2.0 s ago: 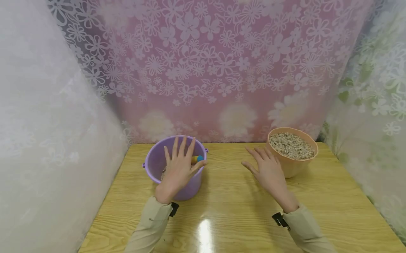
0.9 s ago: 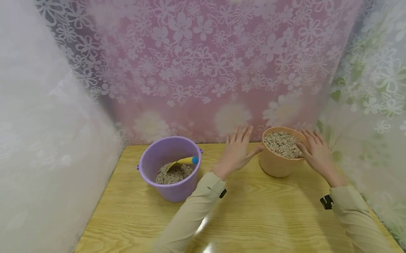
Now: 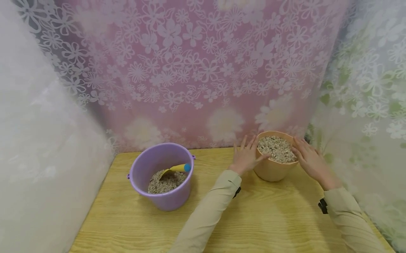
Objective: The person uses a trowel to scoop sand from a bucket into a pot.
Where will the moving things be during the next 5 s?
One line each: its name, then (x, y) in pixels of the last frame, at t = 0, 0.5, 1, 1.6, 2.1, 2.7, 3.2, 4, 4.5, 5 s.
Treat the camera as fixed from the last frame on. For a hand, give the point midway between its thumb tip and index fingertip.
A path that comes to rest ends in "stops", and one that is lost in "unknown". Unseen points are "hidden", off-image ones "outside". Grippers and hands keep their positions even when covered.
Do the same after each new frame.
peach plastic flower pot: (276, 155) (276, 155) (276, 155) (273, 157) (270, 159) (267, 162) (266, 163) (262, 164) (257, 167) (251, 170)

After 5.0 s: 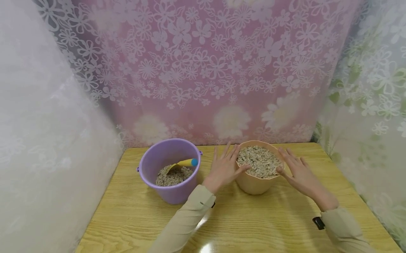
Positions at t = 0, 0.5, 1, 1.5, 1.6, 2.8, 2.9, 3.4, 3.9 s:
peach plastic flower pot: (258, 166) (252, 169) (246, 171) (243, 172) (243, 172) (232, 170) stops
left hand: (249, 155) (241, 158) (235, 161) (232, 162) (231, 162) (222, 168) (221, 167) (220, 168) (222, 173)

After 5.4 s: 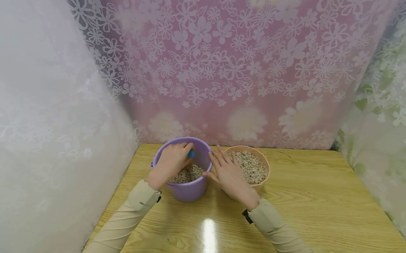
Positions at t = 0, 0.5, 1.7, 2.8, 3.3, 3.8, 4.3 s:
yellow trowel with blue handle tip: (189, 160) (180, 158) (179, 158) (177, 155) (174, 159) (176, 163) (183, 166)
left hand: (196, 155) (180, 149) (177, 153) (174, 149) (173, 154) (172, 157) (181, 162)
right hand: (211, 163) (201, 165) stops

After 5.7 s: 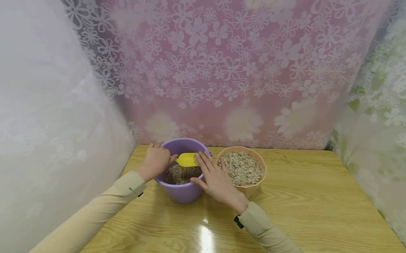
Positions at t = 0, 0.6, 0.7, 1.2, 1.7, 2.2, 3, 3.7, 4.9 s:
yellow trowel with blue handle tip: (180, 160) (173, 158) (173, 158) (173, 159) (175, 155) (196, 150) (220, 156) (226, 149) (180, 150)
left hand: (175, 158) (166, 156) (166, 156) (165, 159) (168, 154) (188, 149) (215, 151) (221, 141) (174, 146)

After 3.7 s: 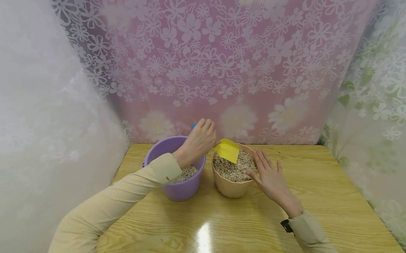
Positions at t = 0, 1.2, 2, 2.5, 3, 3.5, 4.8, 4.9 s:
yellow trowel with blue handle tip: (221, 146) (175, 149) (163, 157) (167, 160) (173, 162) (175, 165) (173, 159) (171, 159)
left hand: (216, 139) (169, 145) (160, 149) (168, 149) (174, 151) (175, 157) (167, 156) (165, 156)
right hand: (253, 162) (213, 157) (199, 159) (199, 159) unknown

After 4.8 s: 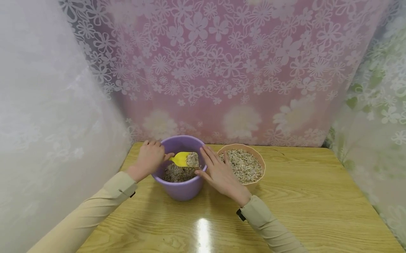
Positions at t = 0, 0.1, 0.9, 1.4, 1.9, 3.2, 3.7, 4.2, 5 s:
yellow trowel with blue handle tip: (177, 159) (174, 158) (169, 156) (171, 153) (188, 149) (235, 156) (226, 153) (219, 142) (187, 142)
left hand: (171, 156) (169, 156) (163, 154) (164, 153) (180, 149) (231, 153) (222, 147) (214, 136) (182, 140)

